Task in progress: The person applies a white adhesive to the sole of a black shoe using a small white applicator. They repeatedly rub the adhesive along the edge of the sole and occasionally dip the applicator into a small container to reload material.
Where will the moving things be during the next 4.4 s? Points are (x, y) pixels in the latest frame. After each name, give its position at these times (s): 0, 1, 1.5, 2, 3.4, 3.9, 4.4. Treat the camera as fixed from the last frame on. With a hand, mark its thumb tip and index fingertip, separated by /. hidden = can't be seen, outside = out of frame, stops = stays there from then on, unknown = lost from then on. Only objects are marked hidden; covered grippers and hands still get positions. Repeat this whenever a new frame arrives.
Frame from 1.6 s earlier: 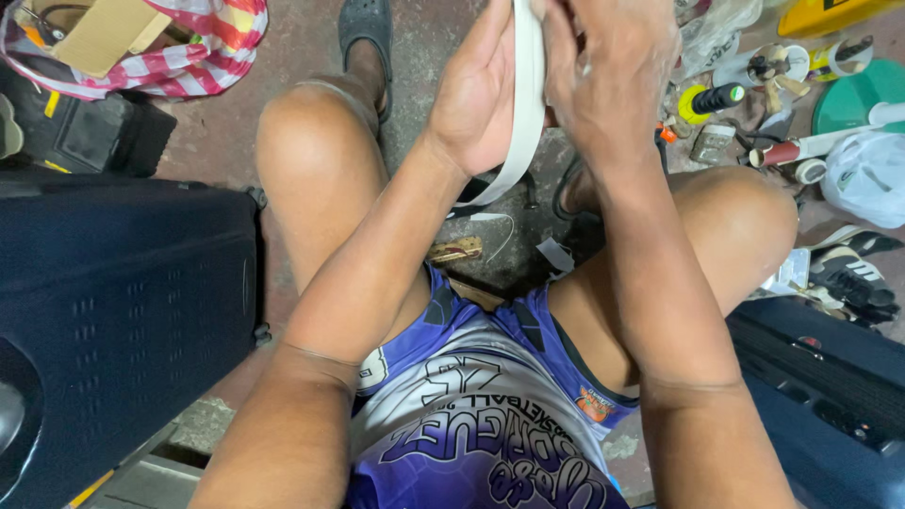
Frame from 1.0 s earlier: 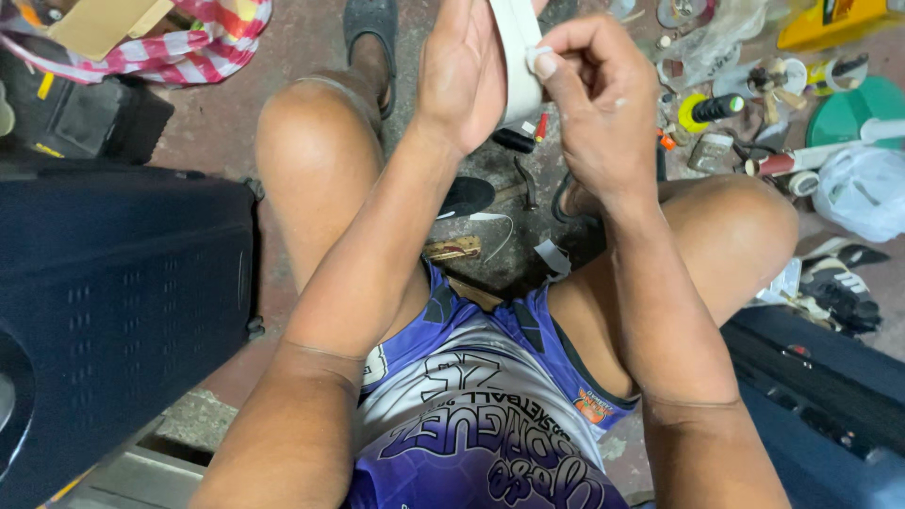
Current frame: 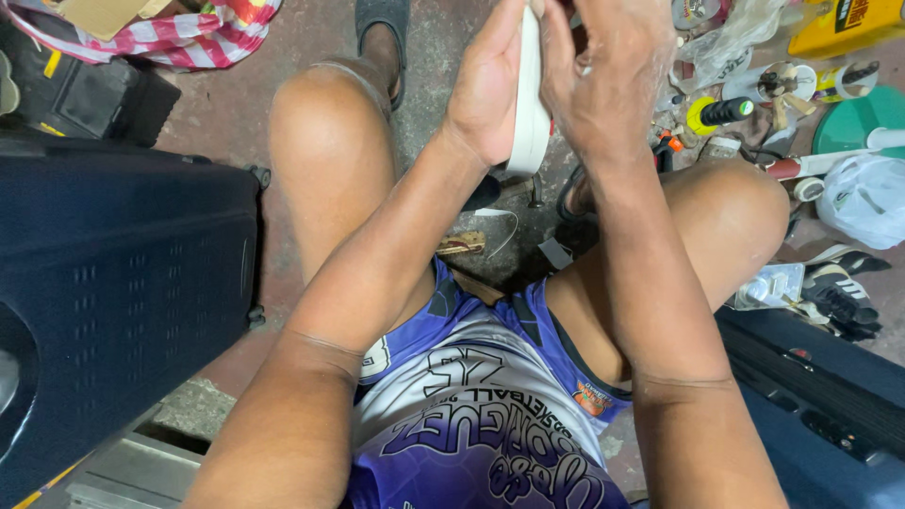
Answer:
white rubber strip: (530, 92) (525, 91) (506, 65) (538, 88) (509, 96) stops
small white applicator wad: (537, 7) (542, 25) (519, 79) (560, 76) (506, 119) (531, 118) (524, 118)
left hand: outside outside outside outside/(549, 2) outside/(556, 11) unknown
right hand: (546, 19)/outside (562, 43)/(569, 37) (526, 75)/(536, 69) (562, 77)/(565, 75) (525, 96)/(528, 90) (525, 127)/(531, 120) (523, 118)/(528, 117)

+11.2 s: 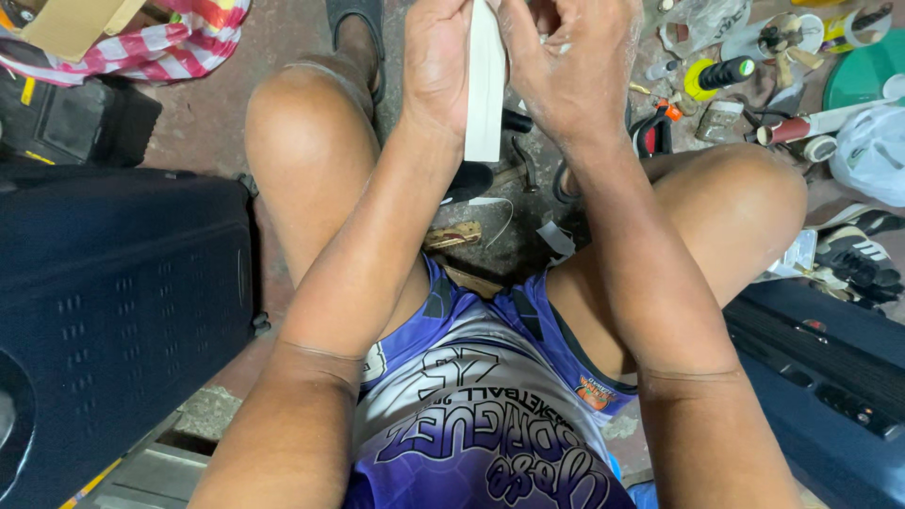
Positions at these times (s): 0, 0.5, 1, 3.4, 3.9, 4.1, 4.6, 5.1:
white rubber strip: (485, 85) hidden hidden (500, 21) (502, 11) (467, 22) (371, 55) (360, 88)
small white applicator wad: hidden hidden (477, 39) hidden outside outside outside (375, 42)
right hand: outside/(524, 5) (487, 28)/(492, 31) (493, 32)/(496, 26) unknown

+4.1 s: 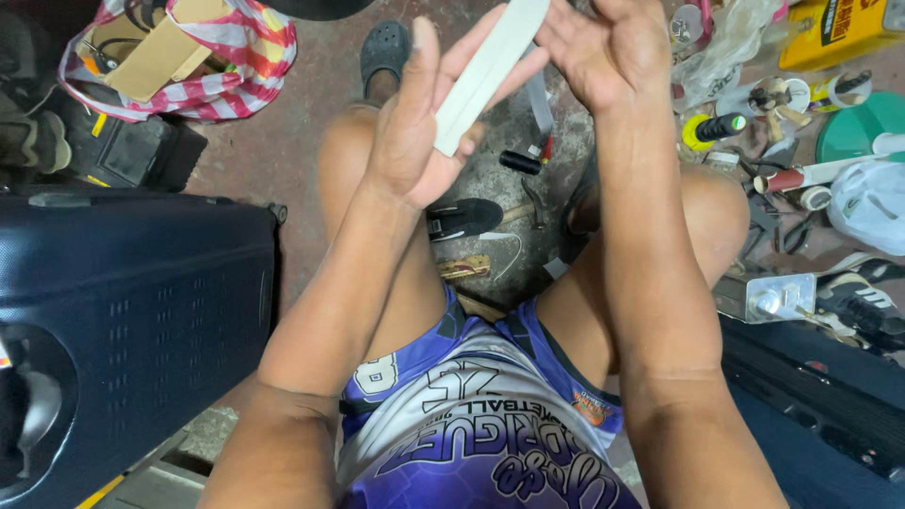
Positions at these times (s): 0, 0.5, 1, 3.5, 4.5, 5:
white rubber strip: (492, 68) (411, 90) (399, 117) hidden hidden hidden
small white applicator wad: (579, 18) (490, 14) (416, 79) (575, 103) (770, 166) (696, 158)
left hand: (415, 30)/(509, 11) (353, 84)/(409, 33) (340, 114)/(390, 61) unknown
right hand: outside (489, 8)/(491, 5) (416, 80)/(425, 81) (580, 100)/(584, 98) (778, 171)/(772, 174) (703, 159)/(704, 159)

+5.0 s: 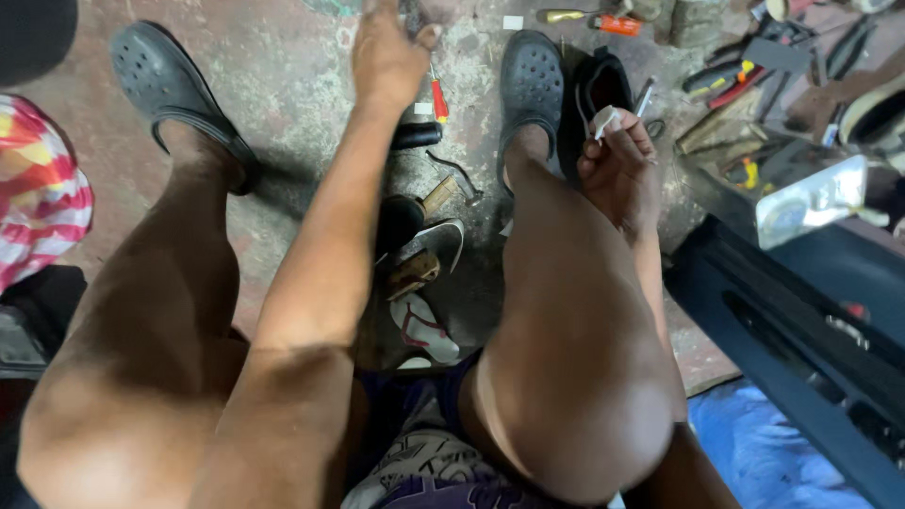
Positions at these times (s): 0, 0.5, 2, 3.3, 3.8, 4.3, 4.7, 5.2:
small white applicator wad: (605, 122) (576, 117) (522, 48) hidden (574, 64) (635, 107) (647, 209) (750, 313)
black shoe with white stripe: (396, 226) (396, 226) (396, 226) (396, 226) (396, 226) (396, 226) (361, 232) (370, 219)
small translucent bottle: hidden hidden (469, 80) (465, 60) hidden hidden hidden hidden
left hand: (434, 35)/(412, 3) (490, 12)/(464, 11) (472, 107)/(463, 58) (465, 80)/(449, 54) unknown
right hand: (617, 117)/(618, 118) (586, 110)/(583, 109) (527, 44)/(538, 49) unknown

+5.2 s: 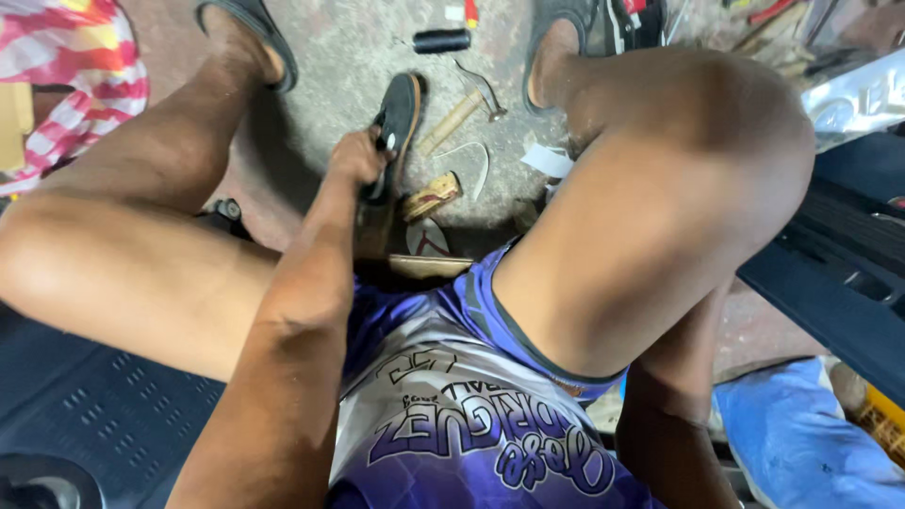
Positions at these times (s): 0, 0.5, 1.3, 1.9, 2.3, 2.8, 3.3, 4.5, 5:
small white applicator wad: (760, 108) outside (723, 166) (655, 72) (564, 17) (519, 62) (487, 126) (508, 139) (510, 92)
black shoe with white stripe: (394, 130) (369, 180) (468, 172) (469, 115) (471, 142) (459, 134) (464, 124) (450, 130) (441, 130)
left hand: (391, 149)/(379, 131) (337, 61)/(349, 59) (500, 120)/outside (454, 63)/outside (471, 75)/outside (458, 64)/outside (453, 54)/outside (439, 59)/outside (439, 47)/outside
right hand: (741, 101)/(741, 98) outside (748, 191)/(741, 161) (660, 82)/(674, 71) (604, 22)/(600, 30) (540, 74)/(542, 69) (509, 98)/(505, 102) (533, 137)/(529, 140) (525, 101)/(522, 106)

